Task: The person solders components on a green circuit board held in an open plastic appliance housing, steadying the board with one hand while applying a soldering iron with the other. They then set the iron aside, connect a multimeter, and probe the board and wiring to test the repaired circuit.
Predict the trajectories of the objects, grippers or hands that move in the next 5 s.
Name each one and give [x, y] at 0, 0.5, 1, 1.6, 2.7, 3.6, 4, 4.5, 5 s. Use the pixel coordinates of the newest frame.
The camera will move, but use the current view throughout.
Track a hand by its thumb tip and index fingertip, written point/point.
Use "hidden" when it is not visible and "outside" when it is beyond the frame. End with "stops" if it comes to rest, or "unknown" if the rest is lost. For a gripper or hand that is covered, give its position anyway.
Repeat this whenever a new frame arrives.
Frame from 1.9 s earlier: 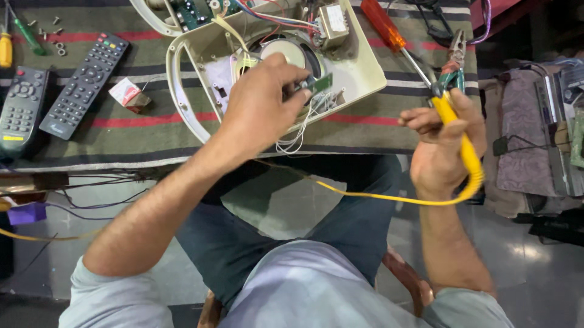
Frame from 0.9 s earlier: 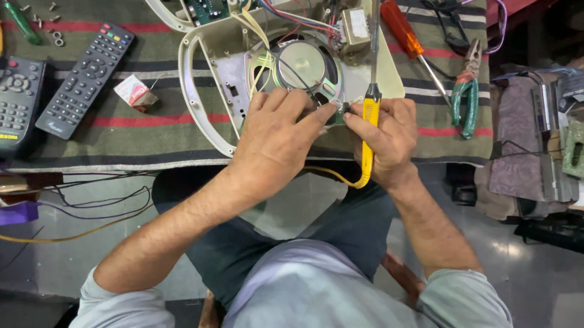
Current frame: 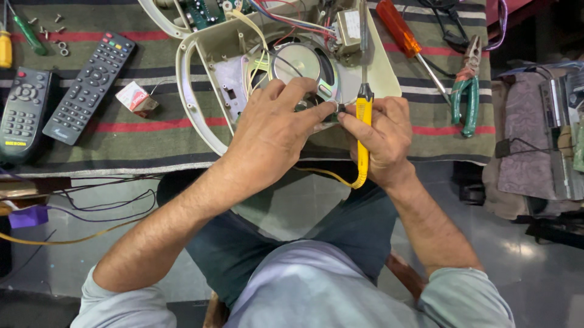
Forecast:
yellow soldering iron: [364, 108] [367, 98] [395, 83] [411, 163] [398, 172] [399, 169] [406, 163] [402, 166] [392, 171]
long green circuit board: [328, 114] [326, 111] [316, 97] [299, 105] [302, 105] stops
left hand: [311, 127]/[332, 103] [314, 124]/[331, 93] [318, 107]/[329, 86] [312, 93]/[329, 90] [314, 90]/[329, 90] [315, 91]/[328, 92] [317, 94]/[331, 92] [317, 90]/[330, 91] [319, 89]/[331, 92]
right hand: [346, 125]/[341, 114] [346, 119]/[342, 107] [376, 116]/[396, 77] [413, 165]/[417, 148] [391, 174]/[394, 161] [392, 174]/[393, 161] [400, 163]/[404, 148] [397, 167]/[401, 150] [387, 170]/[388, 159]

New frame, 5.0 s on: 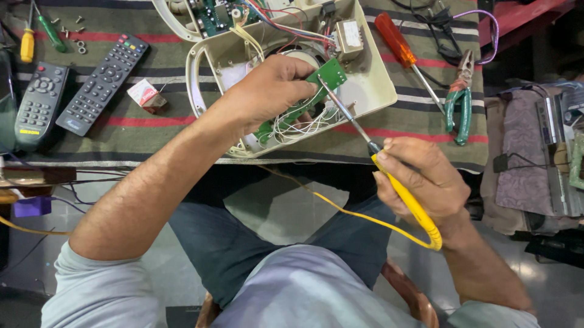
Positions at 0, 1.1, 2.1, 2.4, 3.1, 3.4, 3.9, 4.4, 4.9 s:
yellow soldering iron: [383, 167] [386, 166] [387, 164] [399, 157] [389, 164] [388, 165] [392, 165] stops
right hand: [379, 166]/[380, 155] [381, 169]/[387, 153] [383, 167]/[388, 151] [396, 158]/[401, 144] [382, 167]/[388, 153] [382, 168]/[386, 156] [387, 169]/[388, 156] [387, 170]/[386, 159] [384, 173]/[384, 162]

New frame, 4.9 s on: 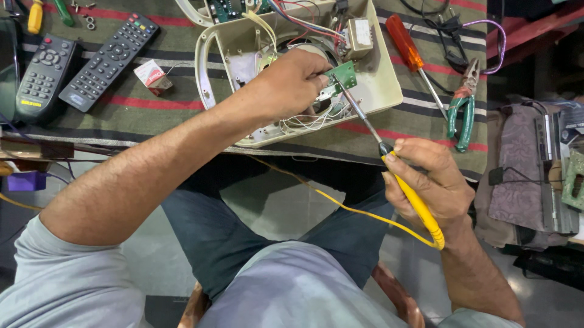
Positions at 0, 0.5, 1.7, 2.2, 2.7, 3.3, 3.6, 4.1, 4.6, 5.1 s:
yellow soldering iron: [394, 166] [396, 163] [419, 155] [403, 166] [403, 167] [403, 166] [403, 166] [406, 164] [413, 159] [432, 136]
left hand: [328, 79]/[337, 81] [329, 77]/[338, 79] [330, 71]/[328, 87] [332, 71]/[331, 84] [332, 73]/[327, 86] [334, 71]/[331, 86] [334, 70]/[329, 86] [333, 70]/[329, 84] [332, 68]/[321, 89] [327, 80]/[334, 85]
right hand: [386, 169]/[388, 157] [390, 165]/[393, 153] [414, 156]/[418, 142] [396, 170]/[397, 159] [397, 170]/[401, 158] [399, 169]/[403, 155] [397, 167]/[402, 155] [400, 167]/[406, 155] [410, 161]/[416, 148] [438, 136]/[430, 129]

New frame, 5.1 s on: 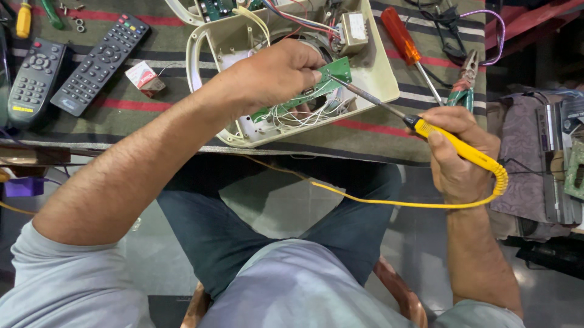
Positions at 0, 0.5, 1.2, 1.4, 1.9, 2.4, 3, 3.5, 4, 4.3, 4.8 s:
yellow soldering iron: [429, 132] [427, 136] [416, 145] [424, 136] [420, 143] [417, 145] [422, 144] [416, 140] [422, 134] stops
right hand: [435, 132]/[427, 125] [425, 137]/[426, 126] [414, 145]/[418, 132] [424, 137]/[424, 126] [415, 144]/[419, 132] [413, 143]/[415, 131] [418, 144]/[421, 132] [412, 140]/[415, 126] [424, 135]/[422, 124] [424, 137]/[423, 123] [422, 137]/[419, 129]

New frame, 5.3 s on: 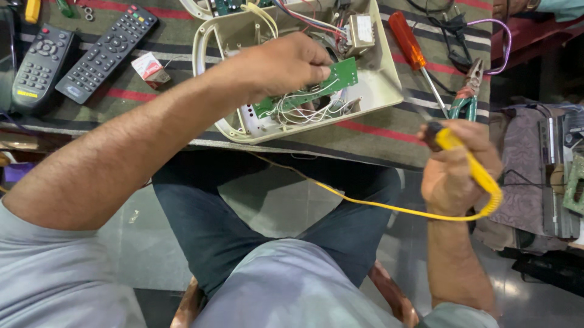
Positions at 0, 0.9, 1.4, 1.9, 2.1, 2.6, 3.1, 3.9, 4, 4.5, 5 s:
yellow soldering iron: [449, 141] [442, 115] [396, 85] [388, 88] [387, 88] [390, 87] [391, 88] [388, 90] [387, 90] [389, 94] [302, 71]
long green circuit board: [308, 91] [278, 75] [277, 74] [279, 80] [281, 79] [281, 79] [280, 74] [254, 58] [250, 54] [247, 42] [250, 51]
left hand: [331, 72]/[334, 76] [282, 47]/[307, 54] [282, 44]/[307, 48] [289, 81]/[317, 47] [292, 89]/[321, 50] [288, 53]/[311, 43] [282, 47]/[309, 42] [256, 41]/[277, 16] [252, 37]/[270, 9] [258, 23]/outside [255, 29]/outside
right hand: [455, 150]/[450, 133] [453, 139]/[456, 104] [377, 100]/[387, 79] [368, 102]/[376, 82] [369, 100]/[377, 82] [369, 101]/[378, 82] [371, 102]/[379, 83] [369, 103]/[380, 84] [368, 102]/[378, 83] [361, 98]/[368, 81] [249, 116]/[272, 87]

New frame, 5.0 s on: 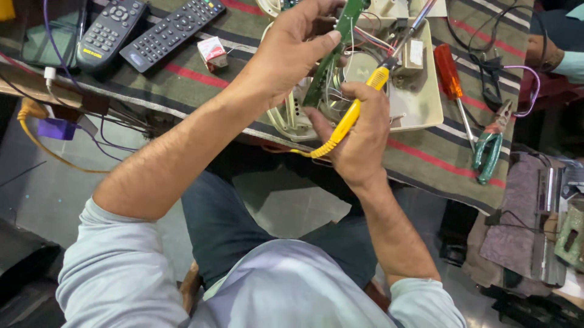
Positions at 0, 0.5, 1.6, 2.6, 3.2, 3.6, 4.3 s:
yellow soldering iron: [377, 80] [398, 75] [379, 72] [377, 69] [379, 118] [313, 133] outside
long green circuit board: [330, 53] [327, 53] [325, 56] [333, 66] [306, 69] [316, 64] [316, 64]
left hand: [337, 35]/[350, 5] [318, 35]/[331, 10] [313, 40]/[332, 21] [322, 51]/[335, 23] [296, 55]/[306, 24] [253, 147]/[248, 111] outside
right hand: [312, 112]/[347, 89] [357, 92]/[369, 84] [321, 100]/[350, 76] [325, 91]/[348, 68] [321, 137]/[342, 119] [283, 153]/[279, 139] [138, 197]/[83, 185]

